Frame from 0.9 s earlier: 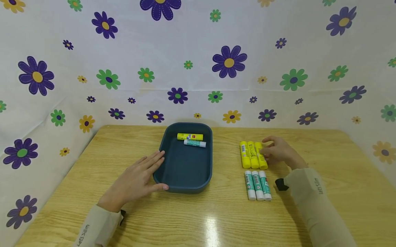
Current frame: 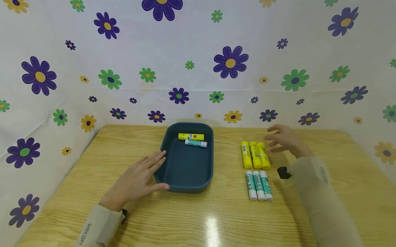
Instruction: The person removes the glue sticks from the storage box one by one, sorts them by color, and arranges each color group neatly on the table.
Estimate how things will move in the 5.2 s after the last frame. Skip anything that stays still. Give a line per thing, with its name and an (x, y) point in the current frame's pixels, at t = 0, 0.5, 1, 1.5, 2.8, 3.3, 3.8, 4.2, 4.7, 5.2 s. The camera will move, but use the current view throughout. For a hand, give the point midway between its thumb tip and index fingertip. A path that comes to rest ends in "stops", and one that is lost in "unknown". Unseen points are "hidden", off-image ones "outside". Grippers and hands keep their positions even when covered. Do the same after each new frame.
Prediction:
green and white glue stick: (196, 143) (196, 143) (196, 143) (196, 143) (192, 150) (191, 153) (188, 147) (192, 140) (205, 135) (222, 132)
right hand: (265, 134) (242, 116) (213, 114) (197, 121) (189, 143) (186, 150) (185, 141) (189, 135) (202, 129) (219, 126)

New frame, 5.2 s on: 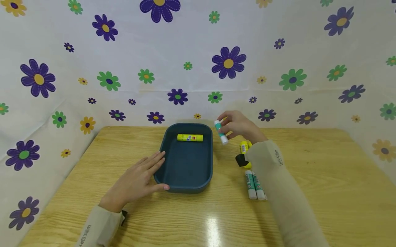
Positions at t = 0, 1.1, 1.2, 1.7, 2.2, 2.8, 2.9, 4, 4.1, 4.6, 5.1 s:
green and white glue stick: (221, 132) (261, 140) (264, 141) (272, 146) (278, 158) (278, 182) (278, 184) (271, 185) stops
right hand: (218, 126) (257, 133) (260, 134) (268, 139) (273, 151) (272, 172) (272, 174) (270, 175) (270, 174) (273, 170) (260, 136)

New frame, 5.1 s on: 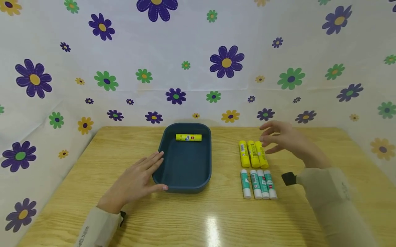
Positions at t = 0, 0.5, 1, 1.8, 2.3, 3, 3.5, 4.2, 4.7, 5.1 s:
yellow glue stick: (189, 137) (189, 137) (189, 137) (189, 137) (189, 137) (189, 145) (187, 136) (204, 130) (227, 128) (248, 132)
right hand: (259, 135) (225, 119) (201, 119) (185, 123) (186, 130) (186, 138) (185, 128) (202, 122) (225, 120) (246, 123)

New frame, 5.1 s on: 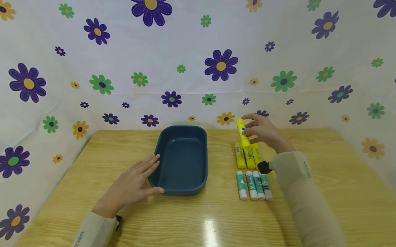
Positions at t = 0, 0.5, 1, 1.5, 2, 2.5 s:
yellow glue stick: (243, 133) (260, 139) (265, 142) (267, 148) (267, 151) (267, 154)
right hand: (241, 125) (258, 130) (263, 134) (265, 139) (265, 142) (265, 145)

